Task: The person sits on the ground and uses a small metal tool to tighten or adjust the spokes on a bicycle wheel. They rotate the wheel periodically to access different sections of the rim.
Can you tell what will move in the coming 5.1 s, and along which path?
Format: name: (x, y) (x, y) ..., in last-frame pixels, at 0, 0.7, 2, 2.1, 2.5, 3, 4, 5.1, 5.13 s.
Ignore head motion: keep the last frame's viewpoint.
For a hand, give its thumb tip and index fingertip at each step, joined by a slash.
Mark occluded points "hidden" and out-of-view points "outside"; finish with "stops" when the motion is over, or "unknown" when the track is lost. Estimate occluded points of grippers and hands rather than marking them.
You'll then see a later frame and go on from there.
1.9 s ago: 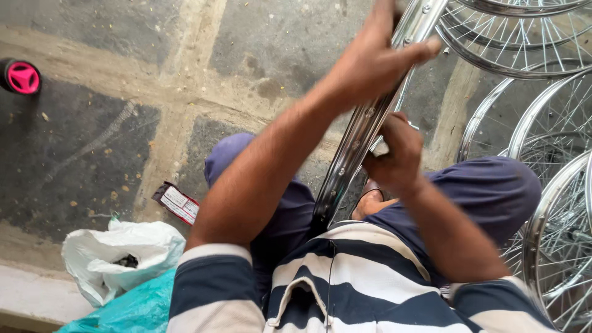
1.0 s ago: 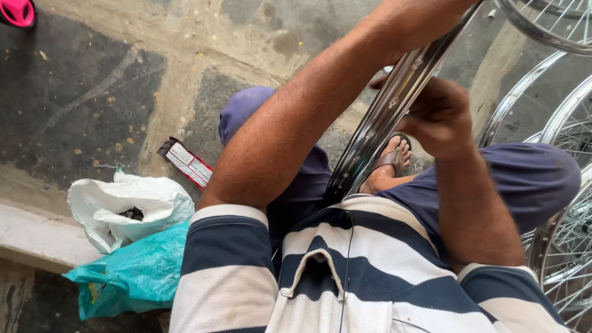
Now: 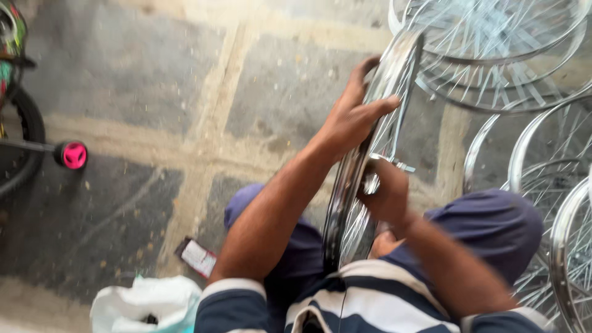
chrome spoked bicycle wheel: (372, 157) (368, 155) (364, 157) (362, 157) (369, 159) (367, 156) (362, 149) (364, 156) (362, 156)
small metal spoke wrench: (368, 180) (358, 183) (368, 184) (367, 191) (367, 192) (368, 193) (357, 173) hidden hidden
left hand: (393, 102)/(376, 57) (385, 98)/(371, 60) (401, 98)/(380, 56) (402, 100)/(380, 55) (403, 104)/(384, 62) (401, 99)/(379, 54) (381, 98)/(359, 50) (379, 99)/(360, 56) (380, 100)/(364, 55)
right hand: (352, 179)/(359, 160) (349, 179)/(350, 165) (351, 193)/(349, 170) (356, 182)/(355, 168) (342, 184)/(344, 166) (346, 188)/(362, 188) (358, 181)/(359, 162) (335, 173)/(345, 162) (338, 172)/(348, 163)

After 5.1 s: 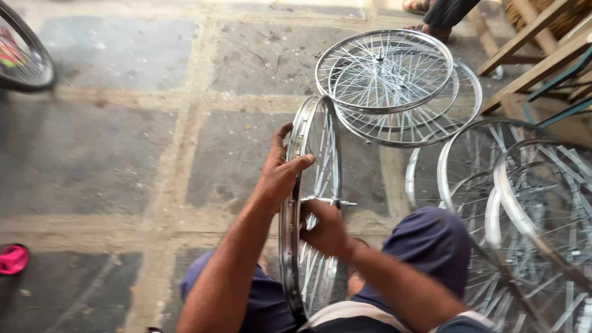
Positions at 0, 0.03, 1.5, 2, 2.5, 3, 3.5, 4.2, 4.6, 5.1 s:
chrome spoked bicycle wheel: (312, 203) (309, 204) (320, 198) (317, 202) (316, 201) (317, 203) (315, 204) (315, 194) (315, 191) (316, 196)
small metal spoke wrench: hidden hidden hidden (328, 228) (321, 226) (324, 228) (326, 230) (310, 254) (315, 220) (307, 230)
left hand: (311, 154)/(292, 120) (312, 154)/(294, 120) (338, 149)/(308, 112) (333, 151)/(306, 116) (333, 147)/(306, 113) (331, 153)/(304, 118) (331, 155)/(304, 119) (322, 145)/(302, 108) (318, 138)/(296, 110) (314, 145)/(297, 120)
right hand: (290, 224)/(295, 212) (294, 222)/(299, 212) (315, 227)/(306, 213) (318, 232)/(321, 222) (310, 223)/(308, 210) (314, 245)/(300, 223) (320, 240)/(319, 223) (312, 261)/(306, 242) (314, 224)/(309, 212) (302, 228)/(308, 224)

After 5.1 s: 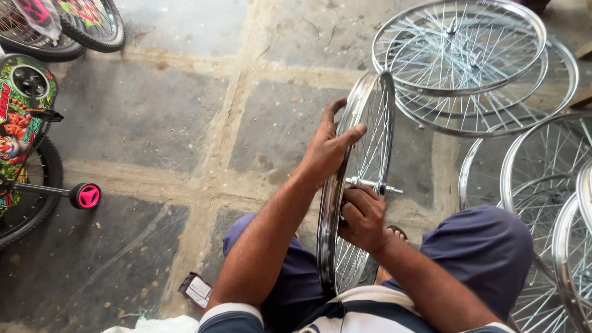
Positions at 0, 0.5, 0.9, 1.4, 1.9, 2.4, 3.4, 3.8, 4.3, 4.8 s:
chrome spoked bicycle wheel: (357, 181) (359, 186) (359, 180) (359, 180) (360, 180) (346, 185) (348, 184) (353, 179) (356, 177) (350, 185)
small metal spoke wrench: (343, 215) (350, 208) (348, 210) (346, 213) (356, 209) (355, 202) (355, 186) (350, 194) (348, 205) (359, 209)
left hand: (362, 127)/(347, 99) (364, 128)/(349, 101) (363, 129)/(347, 103) (368, 133)/(354, 105) (369, 130)/(351, 102) (370, 130)/(350, 100) (362, 130)/(342, 90) (365, 134)/(344, 97) (364, 143)/(347, 104) (369, 137)/(346, 99)
right hand: (337, 211)/(345, 208) (338, 219)/(334, 195) (335, 209)/(335, 200) (342, 215)/(349, 211) (345, 228)/(333, 205) (328, 209)/(327, 193) (349, 202)/(350, 188) (342, 196)/(335, 183) (341, 222)/(341, 204) (342, 209)/(352, 194)

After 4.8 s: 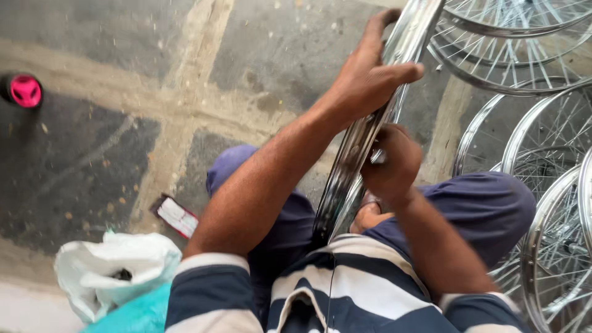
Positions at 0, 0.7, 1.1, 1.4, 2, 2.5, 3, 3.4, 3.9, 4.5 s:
chrome spoked bicycle wheel: (374, 125) (369, 125) (385, 118) (385, 117) (379, 129) (377, 130) (373, 129) (372, 118) (385, 123) (383, 124)
small metal spoke wrench: (376, 154) (373, 151) (371, 152) (371, 143) (381, 156) (374, 160) (368, 165) (368, 144) (366, 151) hidden
left hand: (416, 66)/(395, 5) (419, 70)/(400, 0) (415, 67)/(399, 7) (416, 70)/(399, 13) (433, 72)/(407, 14) (428, 72)/(404, 14) (425, 53)/(417, 29) (409, 60)/(390, 1) (413, 67)/(396, 3) (421, 71)/(402, 8)
right hand: (355, 152)/(373, 136) (357, 163)/(348, 137) (357, 158)/(368, 145) (357, 156)/(352, 131) (356, 172)/(356, 143) (371, 167)/(379, 149) (358, 166)/(367, 146) (364, 158)/(368, 137) (347, 156)/(351, 135) (351, 150)/(359, 131)

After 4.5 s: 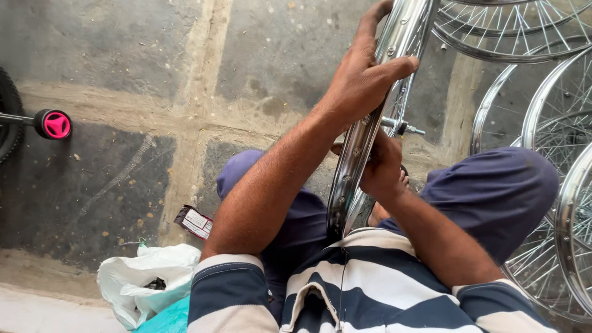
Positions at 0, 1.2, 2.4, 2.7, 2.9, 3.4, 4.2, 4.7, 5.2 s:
chrome spoked bicycle wheel: (379, 120) (376, 121) (368, 125) (374, 124) (376, 121) (381, 113) (370, 123) (368, 129) (369, 123)
right hand: (351, 148)/(358, 129) (364, 134)/(375, 130) (360, 169)/(345, 147) (363, 169)/(369, 155) (385, 161)/(374, 136) (359, 154)/(352, 140) (367, 168)/(363, 150) (355, 156)/(349, 136) (363, 163)/(348, 144)

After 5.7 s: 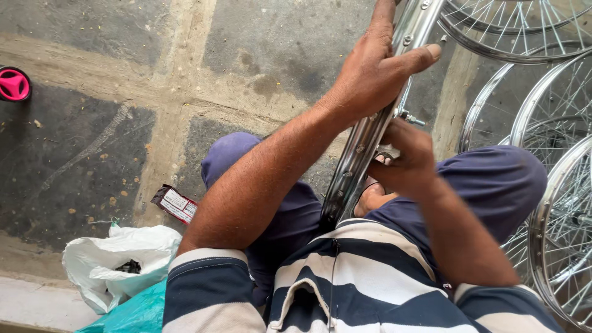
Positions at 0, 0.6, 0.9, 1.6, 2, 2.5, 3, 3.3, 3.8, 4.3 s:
chrome spoked bicycle wheel: (380, 117) (376, 110) (377, 107) (398, 102) (400, 96) (377, 113) (371, 112) (379, 108) (393, 102) (393, 108)
small metal spoke wrench: (382, 153) (363, 163) (384, 137) (363, 136) (371, 141) (383, 147) (382, 148) (382, 149) (379, 142) hidden
left hand: (433, 54)/outside (432, 25)/outside (424, 29)/outside (419, 15)/outside (420, 12)/outside (438, 18)/outside (437, 17)/outside (440, 19)/outside (433, 21)/outside (433, 20)/outside
right hand: (364, 161)/(372, 139) (354, 160)/(358, 137) (372, 146)/(389, 118) (353, 142)/(370, 128) (346, 129)/(355, 112) (368, 155)/(369, 124) (369, 157)/(361, 126) (350, 148)/(373, 142) (359, 135)/(371, 108) (351, 134)/(353, 121)

